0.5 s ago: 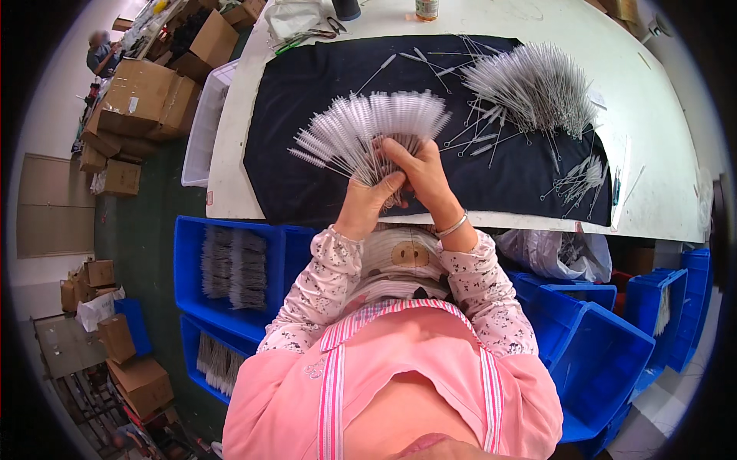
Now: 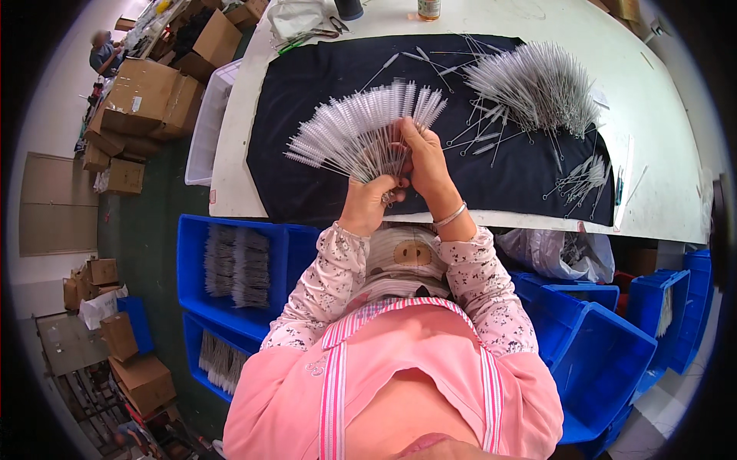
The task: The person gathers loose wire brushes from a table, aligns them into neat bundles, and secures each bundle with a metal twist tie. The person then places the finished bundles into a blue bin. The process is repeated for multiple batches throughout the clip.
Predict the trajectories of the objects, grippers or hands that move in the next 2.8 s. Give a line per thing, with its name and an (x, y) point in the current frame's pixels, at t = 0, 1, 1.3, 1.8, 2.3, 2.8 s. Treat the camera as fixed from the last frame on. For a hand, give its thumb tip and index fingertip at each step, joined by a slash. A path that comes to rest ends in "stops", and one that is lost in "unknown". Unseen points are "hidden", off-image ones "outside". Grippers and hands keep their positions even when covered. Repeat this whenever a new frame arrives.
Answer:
left hand: (396, 175)/(398, 152) (381, 163)/(377, 150) (386, 160)/(383, 147) (392, 163)/(380, 151) (394, 164)/(387, 156) (382, 156)/(377, 154)
right hand: (405, 116)/(390, 128) (377, 139)/(374, 128) (389, 132)/(387, 129) (391, 134)/(390, 132) (381, 136)/(381, 132) (389, 131)/(386, 133)

